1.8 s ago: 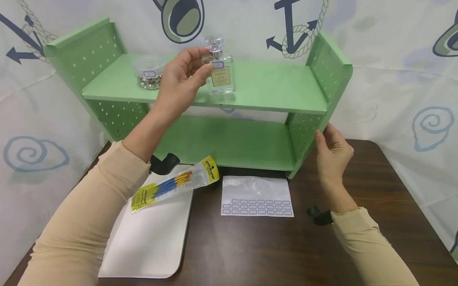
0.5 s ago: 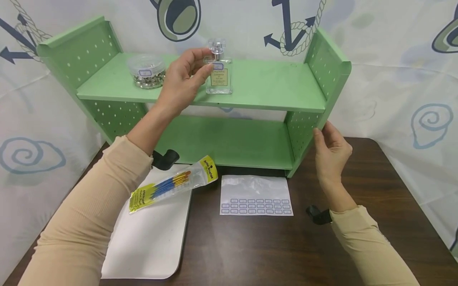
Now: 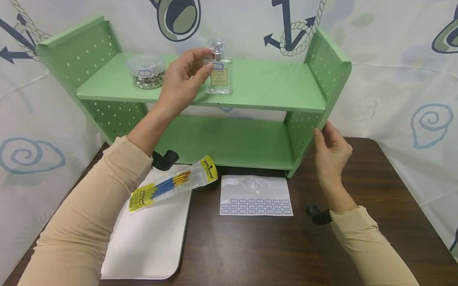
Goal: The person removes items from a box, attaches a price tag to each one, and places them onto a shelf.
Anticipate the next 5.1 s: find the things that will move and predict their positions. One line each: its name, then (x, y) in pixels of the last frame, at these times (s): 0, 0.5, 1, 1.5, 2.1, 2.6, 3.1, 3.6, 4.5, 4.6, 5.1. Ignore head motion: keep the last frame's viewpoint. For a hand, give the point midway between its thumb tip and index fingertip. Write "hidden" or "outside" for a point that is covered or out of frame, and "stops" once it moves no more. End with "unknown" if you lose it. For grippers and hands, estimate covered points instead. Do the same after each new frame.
left hand: (207, 61) (206, 61) (203, 60) (175, 75) (139, 124) (120, 156) (123, 167) (123, 175) (122, 179) stops
right hand: (311, 123) (311, 123) (311, 123) (311, 123) (311, 123) (311, 123) (310, 123) (318, 127) (230, 169) (226, 171) (198, 182)

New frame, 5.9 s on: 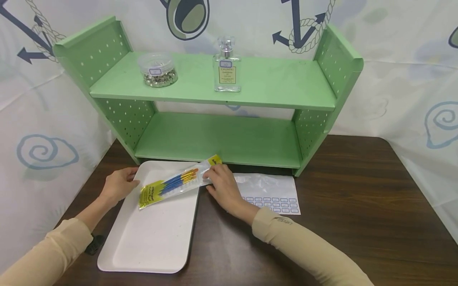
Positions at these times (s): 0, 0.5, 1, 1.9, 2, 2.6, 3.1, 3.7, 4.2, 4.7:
yellow and clear pack of paintbrushes: (182, 180) (182, 181) (182, 181) (185, 185) (186, 186) (198, 199) (210, 208) (243, 225) (257, 233) (258, 234)
right hand: (200, 183) (200, 182) (199, 183) (200, 187) (201, 189) (208, 207) (227, 224) (257, 240) (274, 242) (275, 233)

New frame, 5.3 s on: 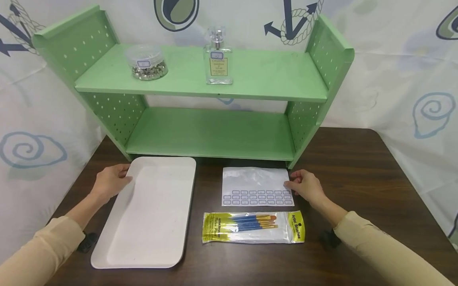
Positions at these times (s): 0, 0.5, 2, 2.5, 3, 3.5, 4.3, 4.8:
left hand: (124, 173) (124, 173) (163, 153) (215, 172) (223, 178) (222, 171) (229, 185) (231, 188)

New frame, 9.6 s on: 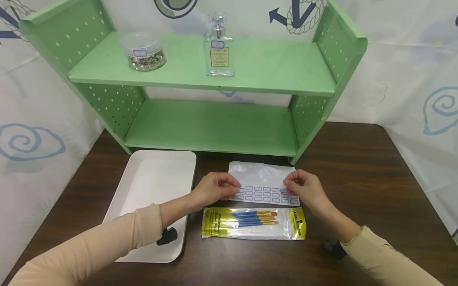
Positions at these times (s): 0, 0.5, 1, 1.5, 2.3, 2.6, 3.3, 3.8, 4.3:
small blue-bordered price sticker: (241, 190) (250, 197) (249, 204) (249, 206) (246, 210) (245, 212) stops
left hand: (233, 190) (239, 197) (240, 202) (239, 208) (234, 215) stops
right hand: (279, 183) (250, 197) (247, 203) (245, 209) (244, 215) stops

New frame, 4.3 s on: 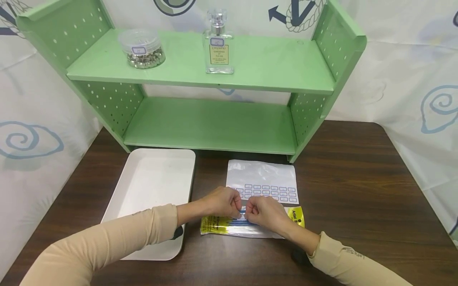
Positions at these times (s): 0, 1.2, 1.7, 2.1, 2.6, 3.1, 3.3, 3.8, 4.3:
yellow and clear pack of paintbrushes: (252, 222) (252, 222) (252, 222) (252, 222) (252, 223) (252, 224) (252, 222) (251, 210) (241, 186)
small blue-bordered price sticker: (243, 213) (241, 215) (242, 217) (242, 216) (241, 217) (242, 217) (242, 217) (241, 206) (230, 182)
left hand: (232, 214) (232, 212) (232, 213) (233, 213) (234, 214) (234, 214) (233, 214) (234, 203) (221, 182)
right hand: (242, 215) (244, 214) (280, 164) (322, 121) (315, 112) stops

